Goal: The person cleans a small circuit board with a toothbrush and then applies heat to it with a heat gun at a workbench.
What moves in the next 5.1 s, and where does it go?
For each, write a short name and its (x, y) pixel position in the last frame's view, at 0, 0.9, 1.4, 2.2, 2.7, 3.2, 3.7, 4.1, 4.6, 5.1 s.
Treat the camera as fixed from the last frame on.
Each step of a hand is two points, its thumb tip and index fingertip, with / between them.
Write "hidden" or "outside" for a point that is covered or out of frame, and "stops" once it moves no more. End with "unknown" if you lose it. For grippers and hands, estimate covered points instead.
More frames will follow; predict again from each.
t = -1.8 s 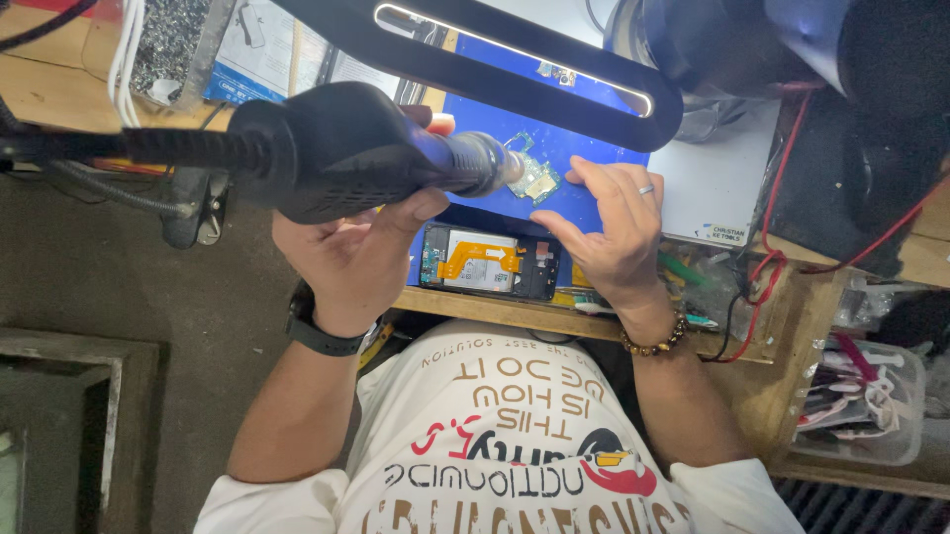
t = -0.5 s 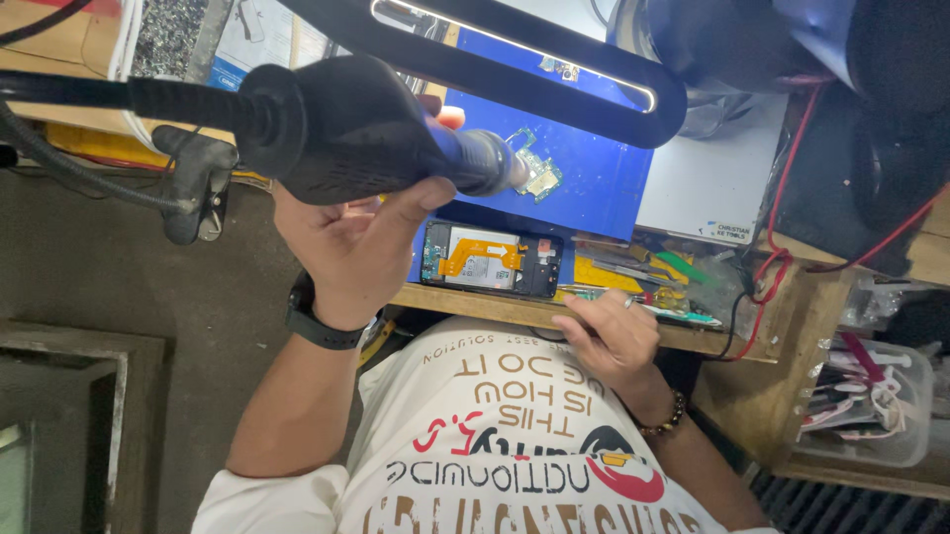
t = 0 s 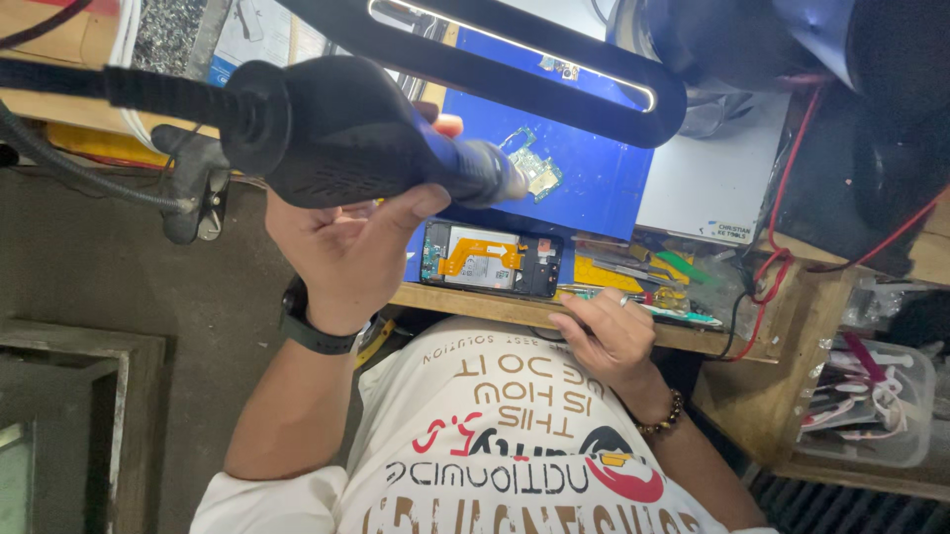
left hand: (447, 193)/(412, 141) (440, 190)/(407, 144) (445, 184)/(414, 145) (440, 184)/(404, 136) (445, 186)/(410, 139) (440, 177)/(406, 136) (434, 178)/(399, 138) (456, 198)/(416, 142) (461, 187)/(428, 144) (461, 205)/(420, 138)

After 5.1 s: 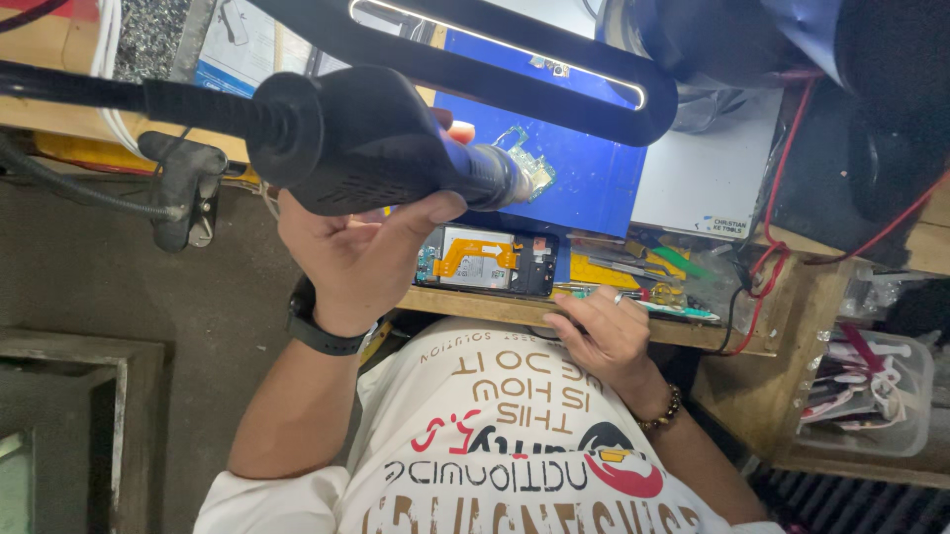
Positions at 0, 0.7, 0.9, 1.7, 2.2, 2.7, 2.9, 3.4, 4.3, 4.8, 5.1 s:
left hand: (458, 205)/(416, 140) (442, 186)/(409, 142) (445, 187)/(411, 137) (442, 193)/(405, 147) (440, 199)/(407, 156) (433, 201)/(401, 155) (437, 206)/(405, 161) (434, 203)/(387, 142) (429, 201)/(395, 160) (422, 207)/(381, 146) (429, 210)/(392, 152)

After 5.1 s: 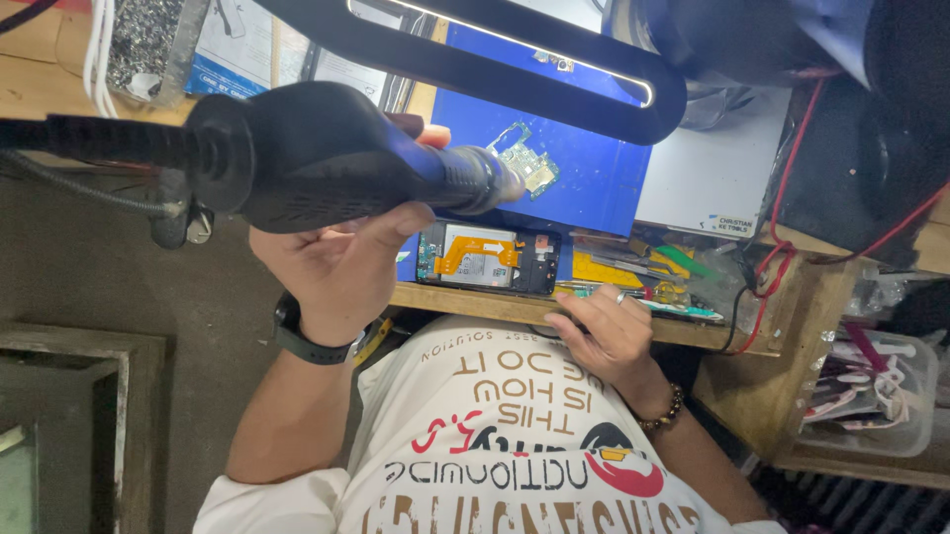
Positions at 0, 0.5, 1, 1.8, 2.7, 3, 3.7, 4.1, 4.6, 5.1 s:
left hand: (434, 210)/(397, 151) (416, 203)/(379, 144) (408, 197)/(368, 137) (417, 193)/(382, 132) (424, 198)/(386, 135) (422, 208)/(378, 141) (430, 214)/(386, 152) (416, 215)/(372, 147) (426, 228)/(381, 159) (434, 210)/(393, 155)
right hand: (546, 313)/(563, 297) (547, 316)/(563, 297) (551, 229)/(580, 195) (555, 170)/(558, 118) (543, 313)/(552, 307) stops

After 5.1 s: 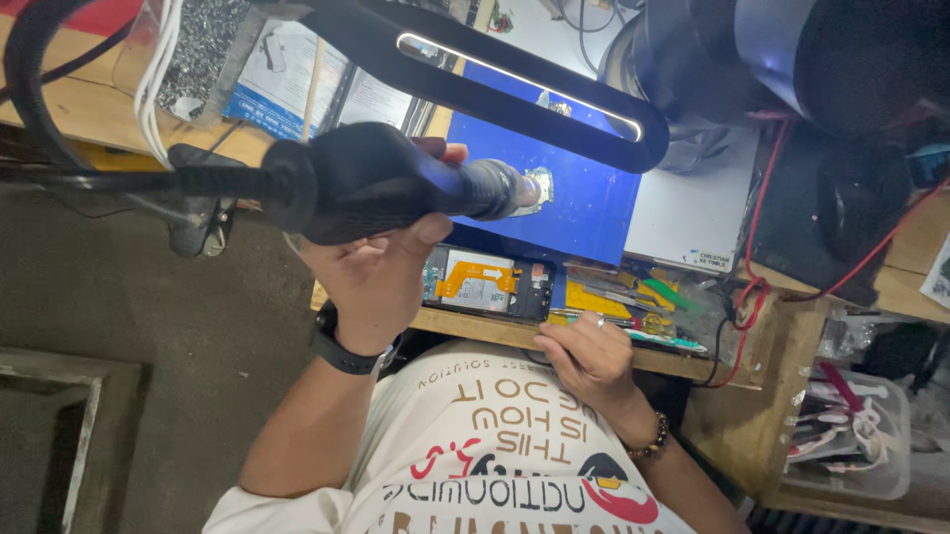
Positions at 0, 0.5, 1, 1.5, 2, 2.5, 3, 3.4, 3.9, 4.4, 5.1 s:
left hand: (450, 215)/(416, 163) (465, 223)/(432, 168) (446, 215)/(416, 157) (452, 224)/(421, 167) (446, 226)/(409, 161) (400, 219)/(328, 149) (410, 219)/(369, 160) (417, 221)/(376, 156) (417, 221)/(379, 163) (428, 217)/(392, 165) (426, 222)/(389, 169)

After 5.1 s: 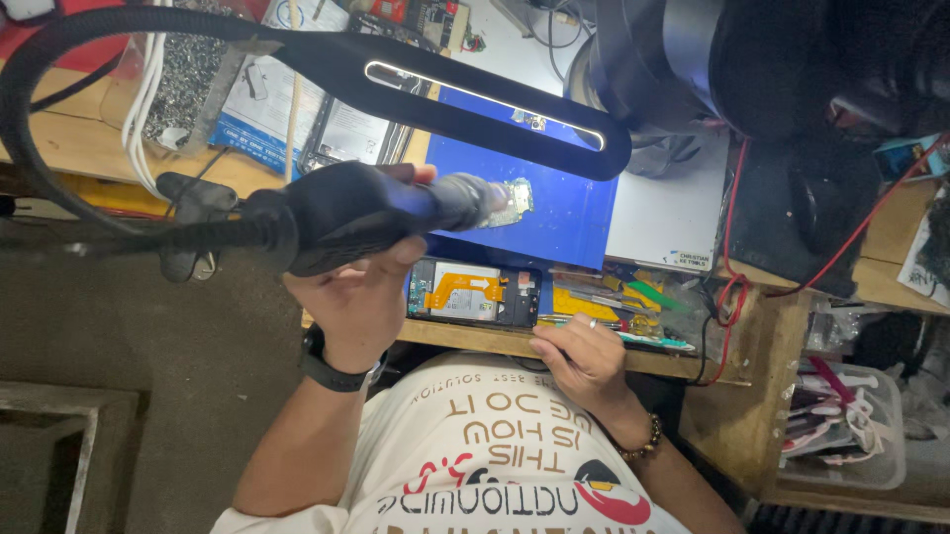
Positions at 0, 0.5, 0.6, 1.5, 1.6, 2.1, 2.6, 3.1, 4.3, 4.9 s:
left hand: (427, 236)/(390, 187) (412, 242)/(378, 193) (416, 247)/(383, 195) (427, 247)/(392, 188) (438, 237)/(403, 186) (417, 234)/(382, 178) (417, 234)/(379, 175) (420, 231)/(389, 183) (385, 247)/(347, 192) (334, 300)/(300, 226)
right hand: (534, 339)/(541, 332) (532, 338)/(540, 331) (532, 339)/(540, 332) (532, 340)/(540, 333) (532, 341)/(540, 334) (532, 339)/(540, 333) (532, 340)/(538, 332) (530, 339)/(538, 331) (560, 333)/(559, 318) (938, 365)/(659, 252)

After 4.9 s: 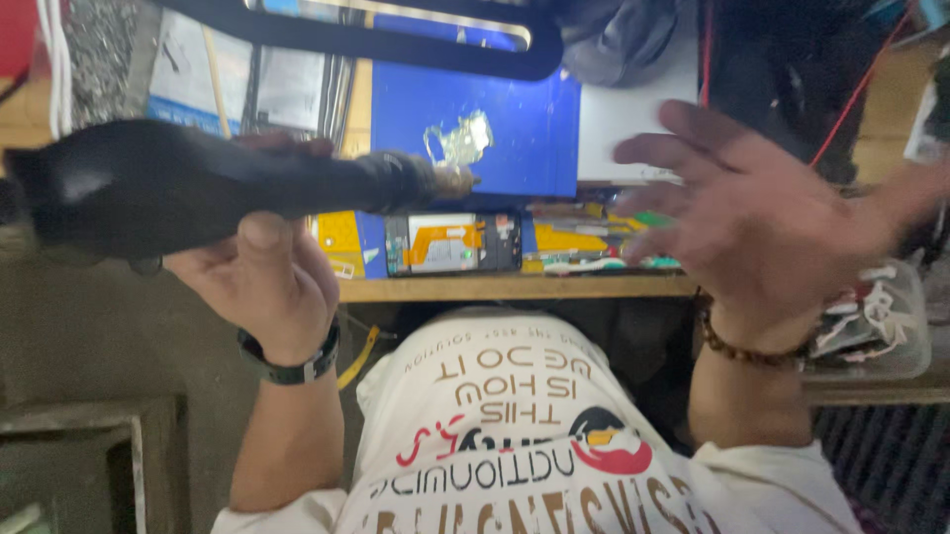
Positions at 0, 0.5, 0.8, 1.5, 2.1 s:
left hand: (273, 222)/(227, 156) (302, 211)/(239, 150) (313, 206)/(268, 155) (348, 167)/(293, 113) (376, 165)/(326, 114)
right hand: (922, 167)/(620, 131) (598, 185)/(575, 173) (583, 203)/(567, 188) (532, 269)/(532, 263) (531, 266)/(529, 259)

